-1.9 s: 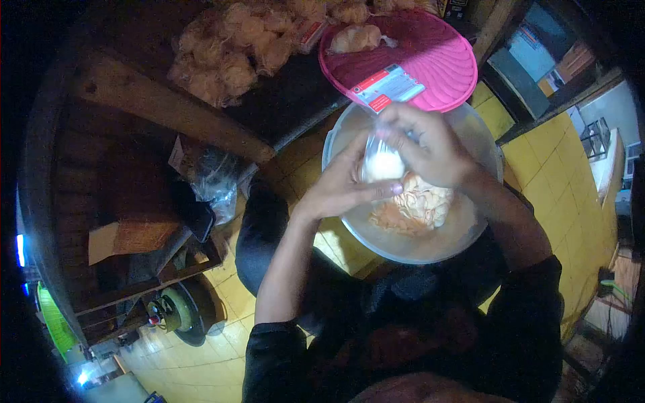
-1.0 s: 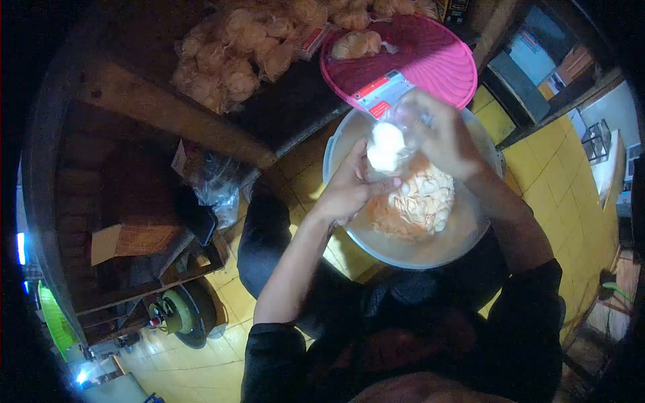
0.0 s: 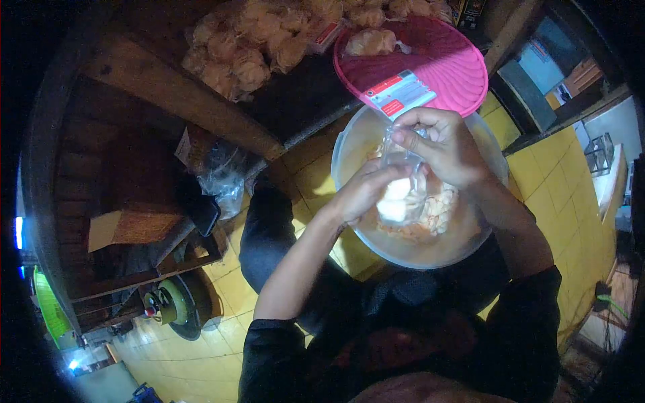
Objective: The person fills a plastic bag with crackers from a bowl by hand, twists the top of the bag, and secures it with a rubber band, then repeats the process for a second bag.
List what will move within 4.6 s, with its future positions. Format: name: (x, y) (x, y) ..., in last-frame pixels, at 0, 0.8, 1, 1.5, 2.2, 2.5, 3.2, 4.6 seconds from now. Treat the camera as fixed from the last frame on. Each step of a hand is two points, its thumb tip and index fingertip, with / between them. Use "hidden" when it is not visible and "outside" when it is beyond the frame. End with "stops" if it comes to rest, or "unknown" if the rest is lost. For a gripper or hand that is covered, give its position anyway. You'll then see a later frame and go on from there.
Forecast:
clear plastic cracker bag: (401, 186) (392, 193) (395, 199) (398, 196) (401, 165) (384, 162) (332, 130) (392, 183)
left hand: (409, 168)/(419, 161) (409, 171)/(414, 176) (413, 178)/(412, 164) (415, 184)/(413, 182) (410, 191)/(397, 157) (373, 146)/(418, 172) (368, 140)/(379, 150) (377, 160)/(372, 158)
right hand: (395, 135)/(391, 132) (402, 124)/(390, 110) (384, 134)/(369, 152) (395, 118)/(392, 146) (429, 90)/(409, 132) (381, 155)/(377, 143) (410, 108)/(399, 135) (386, 149)/(386, 147)

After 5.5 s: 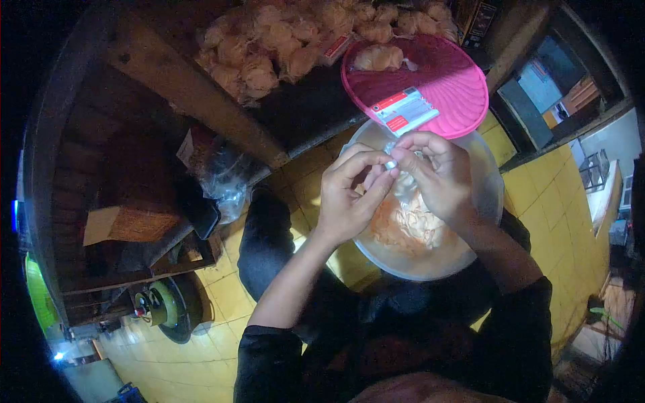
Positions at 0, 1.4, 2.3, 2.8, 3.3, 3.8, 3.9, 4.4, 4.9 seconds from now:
clear plastic cracker bag: (401, 181) (387, 177) (386, 184) (384, 185) (398, 190) (401, 186) (395, 199) hidden hidden
left hand: (394, 171)/(390, 160) (388, 172)/(385, 161) (382, 176)/(379, 170) (375, 165)/(371, 154) (387, 173)/(392, 154) (398, 181)/(398, 169) (399, 182)/(397, 173) (358, 127)/(371, 107) (399, 118)/(396, 116)
right hand: (394, 153)/(395, 148) (397, 162)/(393, 153) (394, 174)/(392, 164) (398, 169)/(392, 152) (400, 168)/(407, 165) (408, 162)/(404, 167) (406, 162)/(400, 163) (428, 133)/(429, 125) (416, 137)/(412, 125)

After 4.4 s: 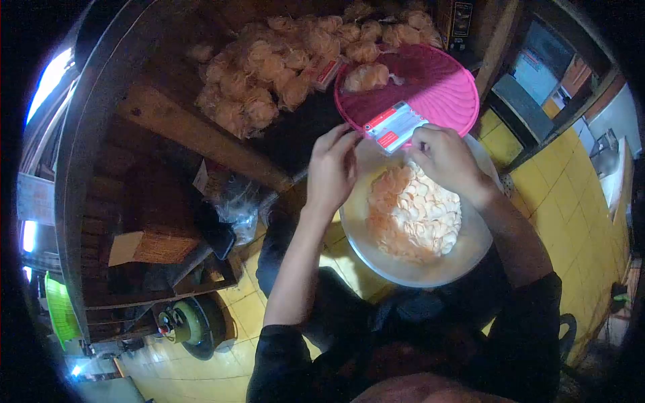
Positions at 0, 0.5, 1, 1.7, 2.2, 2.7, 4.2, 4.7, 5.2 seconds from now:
clear plastic cracker bag: hidden hidden hidden hidden hidden hidden (437, 83) (390, 139) (359, 203)
pack of plastic bags with red label: (395, 127) (402, 127) (390, 135) (393, 137) (401, 149) (401, 137) (391, 119) (399, 119) (407, 119)
left hand: (347, 148)/(357, 128) (385, 135)/(382, 133) (377, 150)/(380, 143) (387, 154)/(389, 145) (389, 144)/(387, 138) (395, 148)/(391, 143) (360, 154)/(359, 127) (351, 168)/(351, 160) (342, 178)/(339, 179)
right hand: (414, 145)/(414, 137) (403, 150)/(398, 139) (403, 148)/(399, 141) (409, 152)/(407, 147) (407, 149)/(407, 145) (411, 150)/(410, 141) (462, 88)/(450, 86) (423, 109)/(429, 102) (372, 195)/(385, 201)

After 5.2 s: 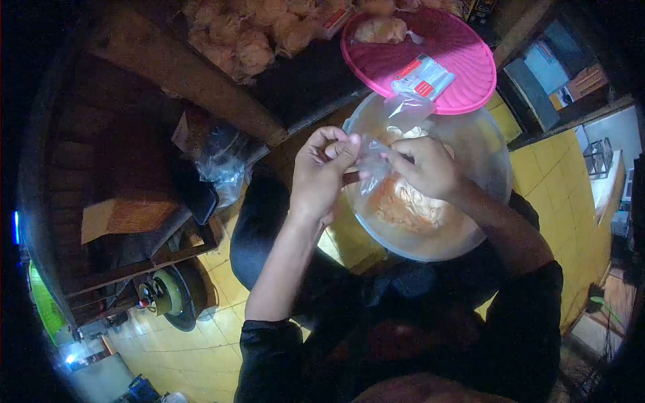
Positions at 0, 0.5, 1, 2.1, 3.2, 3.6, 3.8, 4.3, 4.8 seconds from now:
clear plastic cracker bag: (371, 163) (360, 164) (375, 170) (389, 169) (403, 172) (396, 169) (393, 165) (404, 170) (389, 172)
handful of white crackers: hidden hidden hidden (425, 160) (412, 158) (406, 157) (404, 153) (411, 161) hidden
left hand: (356, 133)/(351, 134) (338, 151)/(342, 138) (354, 149)/(363, 147) (366, 152)/(377, 142) (408, 174)/(403, 140) (408, 172)/(397, 138) (404, 170)/(398, 134) (401, 156)/(405, 141) (374, 151)/(382, 140)
right hand: (385, 155)/(397, 165) (404, 154)/(407, 119) (375, 199)/(374, 175) (431, 162)/(424, 151) (413, 161)/(411, 146) (406, 164)/(403, 153) (407, 160)/(402, 149) (408, 167)/(407, 142) (426, 195)/(418, 170)

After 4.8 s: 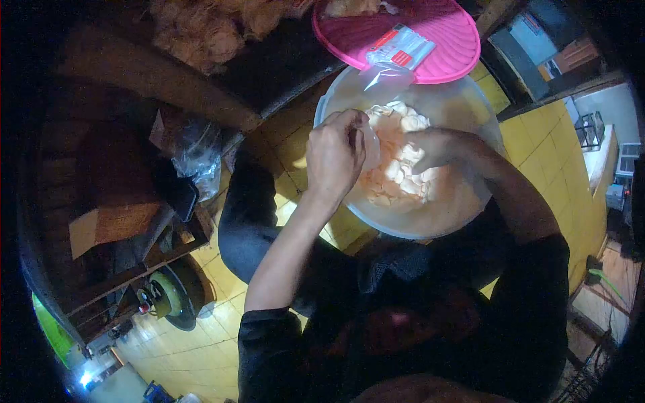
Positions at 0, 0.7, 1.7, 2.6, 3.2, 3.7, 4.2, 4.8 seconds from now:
clear plastic cracker bag: (370, 147) (366, 144) (393, 158) (378, 133) (392, 151) (377, 146) (358, 140) (362, 137)
left hand: (351, 126)/(360, 115) (343, 127)/(349, 123) (386, 137)/(391, 125) (405, 158)/(405, 118) (397, 147)/(399, 128) (369, 138)/(372, 126) (337, 123)/(346, 117) (350, 123)/(355, 110)
right hand: (413, 170)/(403, 144) (400, 201)/(407, 199) (407, 148)/(387, 127) (399, 139)/(402, 103) (405, 143)/(389, 113) (386, 149)/(378, 115) (395, 208)/(401, 204) (395, 124)/(393, 106)

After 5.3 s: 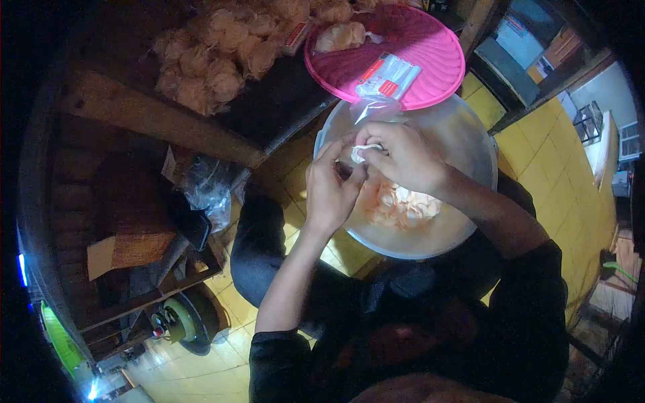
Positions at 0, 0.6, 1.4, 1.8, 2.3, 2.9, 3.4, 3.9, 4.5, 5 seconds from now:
clear plastic cracker bag: (355, 163) (364, 164) (374, 178) (369, 188) (381, 171) (381, 188) (397, 203) (390, 192) (370, 205) (284, 135)
left hand: (363, 165)/(355, 136) (338, 156)/(349, 139) (394, 188)/(389, 150) (385, 170)/(370, 138) (366, 147)/(376, 153) (393, 166)/(385, 152) (399, 182)/(394, 169) (391, 164)/(395, 163) (354, 155)/(399, 163) (323, 131)/(339, 154)
right hand: (362, 152)/(362, 146) (375, 146)/(363, 133) (369, 136)/(366, 130) (367, 162)/(362, 153) (370, 111)/(365, 110) (356, 125)/(333, 141) (345, 143)/(334, 158) (358, 126)/(349, 153) (358, 188)/(343, 169) (363, 107)/(370, 137)

